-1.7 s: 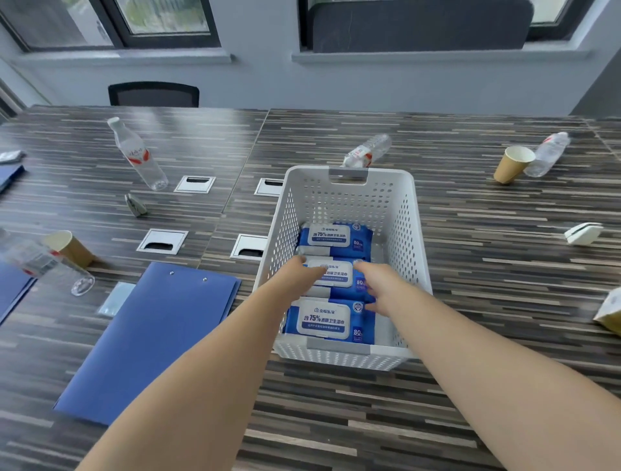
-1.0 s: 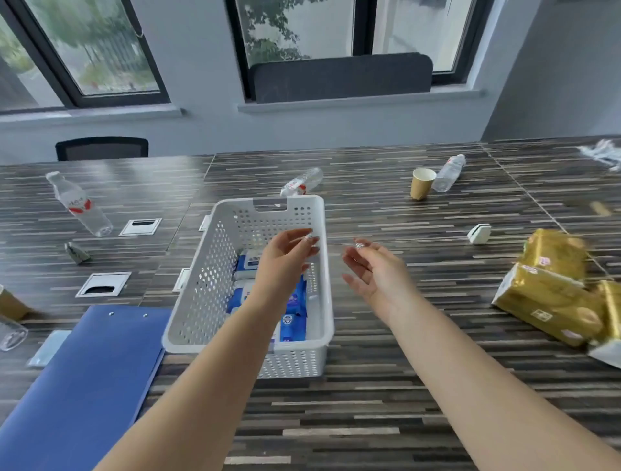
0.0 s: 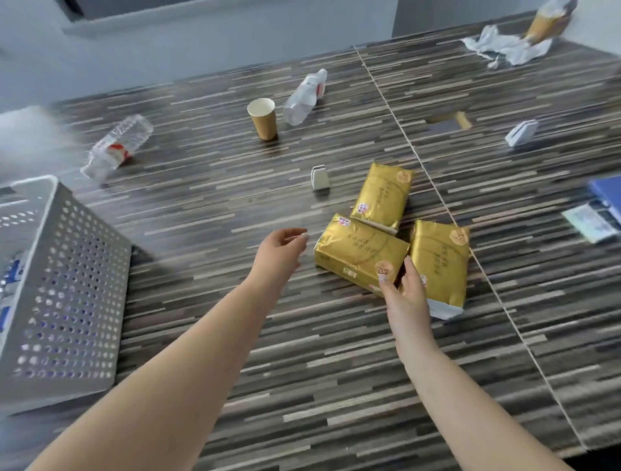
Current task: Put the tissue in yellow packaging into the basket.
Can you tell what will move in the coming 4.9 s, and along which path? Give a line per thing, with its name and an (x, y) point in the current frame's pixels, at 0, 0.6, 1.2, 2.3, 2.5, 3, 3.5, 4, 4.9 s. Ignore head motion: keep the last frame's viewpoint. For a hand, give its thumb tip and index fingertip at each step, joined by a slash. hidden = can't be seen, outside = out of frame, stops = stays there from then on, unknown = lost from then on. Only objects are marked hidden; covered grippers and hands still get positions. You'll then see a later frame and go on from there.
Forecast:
yellow tissue pack: (360, 253) (362, 252) (301, 253) (191, 318) (161, 339) (78, 310) (28, 315) (30, 318) (99, 341)
left hand: (306, 235)/(307, 231) (337, 233)/(332, 234) (258, 284)/(256, 283) (80, 349)/(98, 324) (56, 362)/(112, 343) outside/(28, 308) outside outside outside
right hand: (381, 275)/(405, 252) (372, 255)/(406, 251) (317, 250)/(335, 238) (144, 302)/(176, 274) (65, 337)/(105, 281) outside/(45, 294) outside/(14, 255) outside (13, 348)/(95, 279)

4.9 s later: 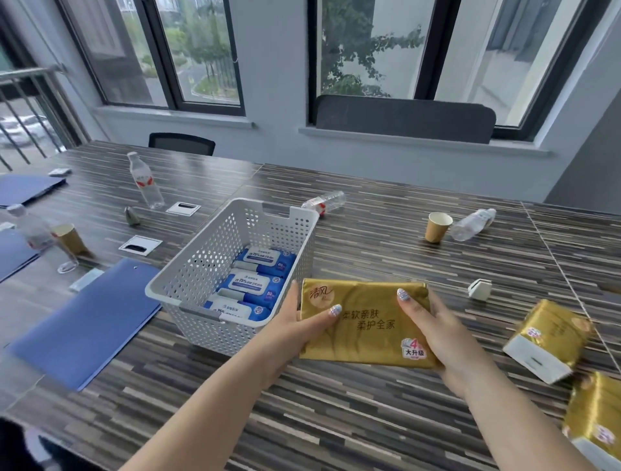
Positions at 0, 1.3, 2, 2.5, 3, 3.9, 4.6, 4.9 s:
yellow tissue pack: (367, 322) (241, 237) (257, 240) stops
yellow tissue pack: (596, 420) (596, 420) (596, 420) (596, 420) (596, 420) (596, 420) (619, 428) (609, 429)
left hand: (344, 311)/(323, 282) (222, 234)/(224, 245) (241, 236)/(243, 249) (239, 237)/(242, 248) (237, 240)/(242, 237) (425, 331)/(422, 326) (600, 412)/(571, 396) (618, 435)/(578, 415)
right hand: (395, 298)/(393, 283) (257, 239)/(270, 231) (270, 241)/(277, 237) (269, 241)/(287, 243) (257, 239)/(278, 228) (454, 341)/(458, 325) outside outside

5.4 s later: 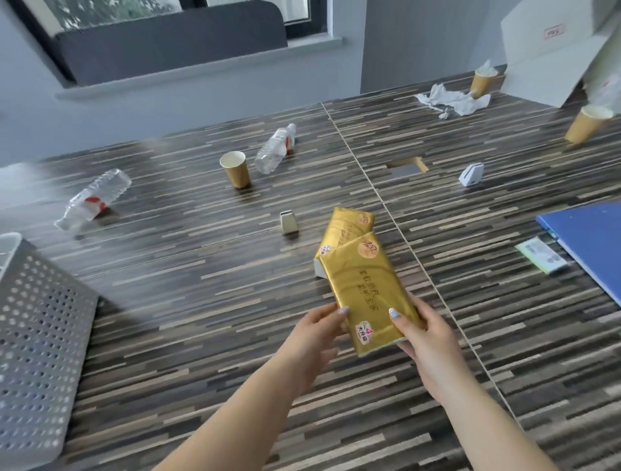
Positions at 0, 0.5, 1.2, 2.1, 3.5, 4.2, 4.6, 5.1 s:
yellow tissue pack: (370, 292) (198, 349) outside outside outside outside outside outside
left hand: (349, 311)/(348, 308) (185, 350)/(213, 335) outside outside outside outside outside outside
right hand: (389, 314)/(394, 291) (225, 354)/(258, 301) outside/(33, 370) outside outside outside/(14, 324) outside (48, 341)/(41, 332)

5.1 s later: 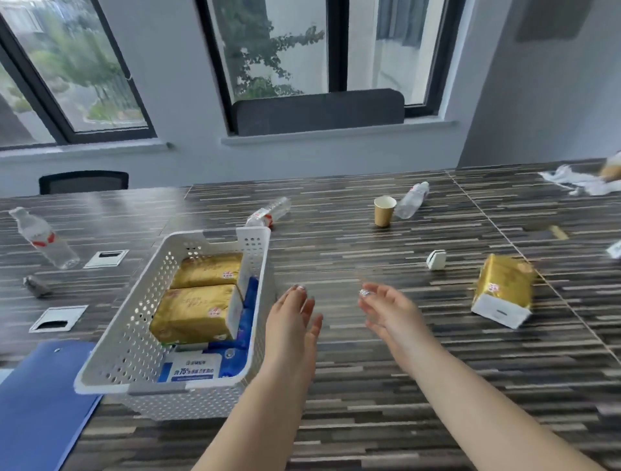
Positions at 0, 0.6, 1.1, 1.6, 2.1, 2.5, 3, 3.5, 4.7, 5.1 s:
yellow tissue pack: (504, 289) (504, 289) (504, 289) (507, 287) (496, 284) (433, 310) (274, 343) (231, 358) (162, 349) (158, 346)
left hand: (301, 290)/(302, 286) (491, 309)/(470, 305) (515, 286)/(485, 279) (524, 304)/(512, 298) (478, 273)/(459, 266) (414, 288)/(396, 289) (237, 317)/(255, 327) (177, 321)/(210, 347) (179, 342)/(161, 335) (179, 349)/(166, 335)
right hand: (363, 297)/(360, 289) (575, 332)/(564, 326) (546, 298)/(550, 306) (533, 294)/(531, 293) (540, 292)/(538, 278) (488, 302)/(461, 288) (303, 325)/(302, 293) (269, 327)/(257, 319) (210, 332)/(211, 340) (202, 332)/(221, 342)

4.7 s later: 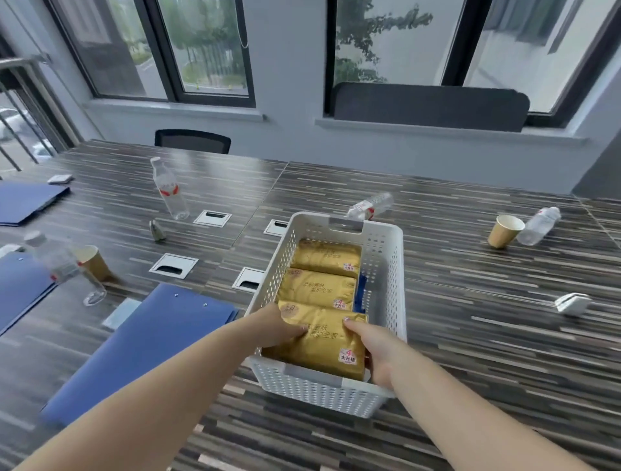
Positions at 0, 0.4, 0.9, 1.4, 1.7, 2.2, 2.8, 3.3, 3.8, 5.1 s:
white perforated plastic basket: (330, 311) (330, 311) (330, 311) (330, 311) (330, 311) (314, 311) (319, 306) (357, 298) (356, 299) (353, 280)
yellow tissue pack: (317, 339) (308, 332) (304, 329) (299, 331) (324, 324) stops
left hand: (310, 328)/(281, 313) (303, 333)/(282, 313) (308, 330)/(286, 294) (299, 316)/(293, 289) (322, 323)/(324, 308) (429, 363)/(403, 325) (387, 366)/(398, 330) (303, 342)/(334, 329) (328, 344)/(334, 320) (327, 319)/(326, 301)
right hand: (341, 327)/(338, 334) (326, 323)/(337, 336) (328, 324)/(341, 337) (324, 325)/(335, 333) (336, 311)/(348, 300) (422, 306)/(387, 288) (434, 336)/(414, 321) (412, 363)/(394, 340) (405, 338)/(392, 309) (408, 327)/(411, 319)

